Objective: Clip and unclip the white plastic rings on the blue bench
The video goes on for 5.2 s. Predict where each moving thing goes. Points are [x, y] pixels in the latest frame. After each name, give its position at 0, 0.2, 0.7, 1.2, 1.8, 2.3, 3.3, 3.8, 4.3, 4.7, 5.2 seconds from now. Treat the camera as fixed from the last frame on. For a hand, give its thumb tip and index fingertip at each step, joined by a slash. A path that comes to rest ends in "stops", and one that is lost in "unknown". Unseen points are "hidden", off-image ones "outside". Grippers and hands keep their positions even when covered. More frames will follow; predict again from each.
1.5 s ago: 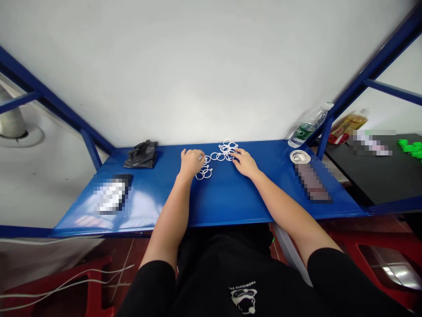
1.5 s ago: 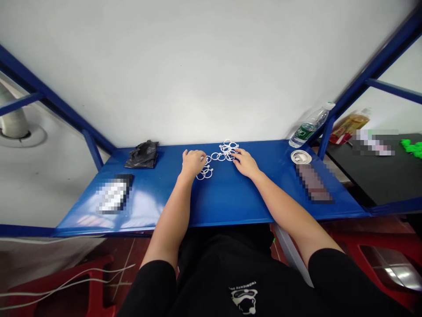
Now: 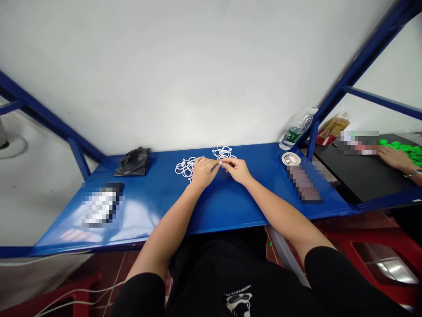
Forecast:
white plastic ring: [221, 164] [221, 166] [221, 167] [193, 161] hidden hidden hidden hidden hidden hidden hidden
left hand: [219, 164]/[220, 164] [220, 165]/[221, 165] [220, 167]/[221, 168] [197, 157]/[196, 159] [218, 170]/[218, 166] [219, 168]/[219, 165] [218, 165]/[220, 163] [219, 172]/[219, 166] [219, 175]/[211, 178] [218, 169]/[218, 164] [219, 166]/[219, 167]
right hand: [221, 164]/[219, 162] [221, 164]/[220, 164] [221, 166]/[221, 167] [230, 161]/[227, 158] [226, 167]/[222, 165] [222, 166]/[219, 167] [221, 166]/[216, 167] [230, 162]/[228, 159] [224, 167]/[223, 164] [225, 162]/[223, 163] [221, 165]/[218, 165]

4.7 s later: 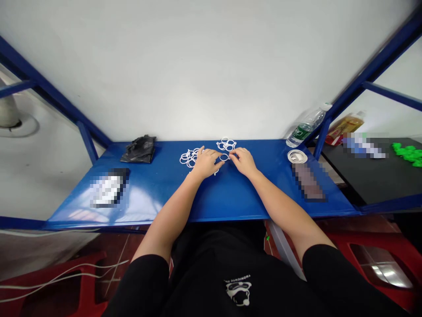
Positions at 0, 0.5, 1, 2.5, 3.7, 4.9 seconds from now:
white plastic ring: [224, 158] [226, 159] [225, 160] [224, 157] [200, 153] hidden
left hand: [223, 162]/[223, 157] [224, 158]/[224, 159] [224, 160]/[224, 161] [224, 158]/[224, 159] [202, 152]/[202, 155] [224, 158]/[225, 160]

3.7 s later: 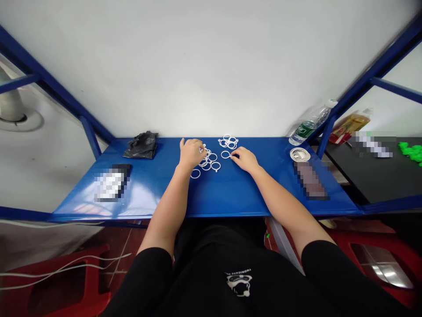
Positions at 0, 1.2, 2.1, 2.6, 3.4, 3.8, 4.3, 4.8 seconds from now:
white plastic ring: [226, 155] [227, 157] [204, 151] hidden hidden hidden hidden hidden
white plastic ring: hidden hidden hidden [232, 151] [225, 151] [225, 153] [226, 157] [220, 154]
left hand: [203, 149]/[204, 152] [226, 155]/[226, 158] [205, 150]/[206, 152] [213, 152]/[212, 152] [221, 152]/[224, 150] [223, 153]/[224, 154] [225, 155]/[224, 156] [219, 150]/[218, 153]
right hand: [232, 157]/[230, 156] [228, 153]/[227, 156] [232, 155]/[232, 153] [232, 154]/[233, 155] [225, 156]/[224, 151] [226, 155]/[224, 153] [226, 154]/[222, 155] [229, 151]/[226, 148]

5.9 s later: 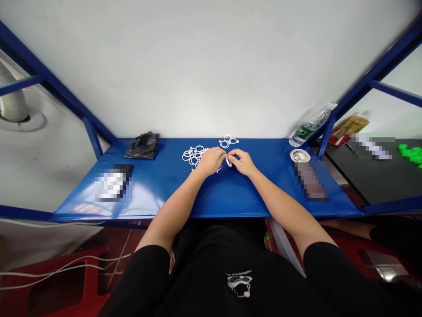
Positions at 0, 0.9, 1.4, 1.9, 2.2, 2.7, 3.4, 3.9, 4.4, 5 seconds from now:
small bunch of white plastic rings: [229, 141] [229, 141] [226, 142] [230, 155] [228, 158] [226, 157] [228, 157] stops
white plastic ring: [228, 160] [210, 151] hidden hidden hidden hidden hidden hidden hidden hidden
left hand: [226, 154]/[226, 157] [215, 147]/[212, 149] [220, 156]/[218, 154] [225, 160]/[225, 156] [224, 159]/[225, 161] [221, 154]/[222, 156] [227, 156]/[228, 156] [228, 155]/[228, 157] [227, 155]/[228, 156] [214, 152]/[217, 149]
right hand: [228, 156]/[227, 157] [230, 153]/[230, 146] [227, 150]/[225, 144] [232, 157]/[229, 158] [231, 156]/[226, 153] [229, 157]/[228, 153] [229, 156]/[226, 153] [229, 156]/[228, 154] [229, 154]/[229, 155] [238, 155]/[234, 150]

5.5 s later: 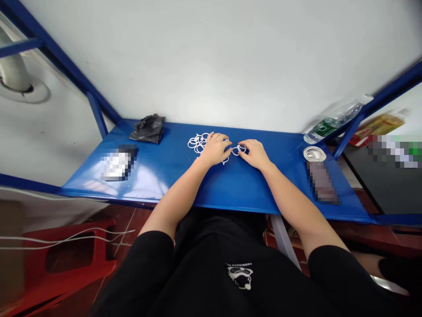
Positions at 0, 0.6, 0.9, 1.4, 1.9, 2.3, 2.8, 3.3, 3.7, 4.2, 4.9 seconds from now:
small bunch of white plastic rings: [238, 150] [239, 149] [239, 148] [239, 149] [244, 147] [245, 147] [242, 147] [239, 149] [238, 150] [236, 151] [249, 144]
left hand: [231, 149]/[233, 146] [232, 148]/[234, 149] [236, 145]/[237, 144] [234, 144]/[236, 143] [229, 139]/[232, 138] [228, 140]/[229, 141] [234, 150]/[236, 147] [237, 151]/[237, 147] [238, 148]/[239, 145] [234, 145]/[236, 145] [232, 146]/[233, 146]
right hand: [239, 152]/[236, 145] [236, 152]/[233, 145] [236, 148]/[235, 146] [235, 145]/[235, 148] [239, 145]/[236, 142] [250, 148]/[241, 143] [243, 148]/[243, 148] [240, 147]/[240, 149] [240, 147]/[237, 148] [238, 150]/[237, 151] [247, 142]/[253, 143]

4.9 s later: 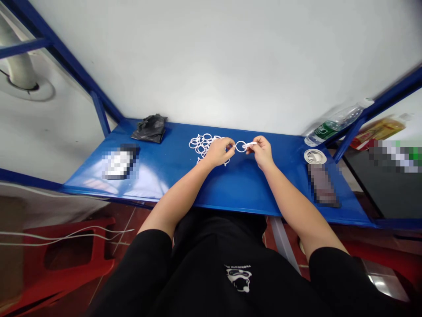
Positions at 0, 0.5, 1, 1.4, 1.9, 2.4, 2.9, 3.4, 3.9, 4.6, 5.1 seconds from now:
pile of white plastic rings: [201, 144] [201, 144] [201, 144] [201, 144] [201, 144] [201, 144] [201, 144] [201, 144] [201, 144] [223, 158] [224, 155]
white plastic ring: [241, 146] [241, 145] [241, 147] [240, 149] [220, 141] hidden hidden hidden hidden hidden hidden
white plastic ring: hidden hidden hidden hidden [249, 149] [248, 150] [238, 150] [238, 150] [238, 154] hidden hidden
left hand: [233, 147]/[234, 147] [233, 146]/[234, 145] [236, 148]/[236, 148] [237, 149]/[237, 150] [222, 140]/[224, 139] [229, 144]/[230, 145] [235, 151]/[237, 152] [237, 150]/[237, 153] [205, 130]/[201, 128] [230, 143]/[228, 136] [214, 169]/[217, 142]
right hand: [248, 143]/[254, 144] [257, 144]/[251, 142] [243, 146]/[239, 141] [239, 149]/[236, 149] [250, 142]/[249, 139] [245, 149]/[244, 150] [237, 149]/[237, 151] [238, 148]/[238, 151] [237, 150]/[236, 148] [225, 171]/[226, 145] [226, 166]/[227, 145]

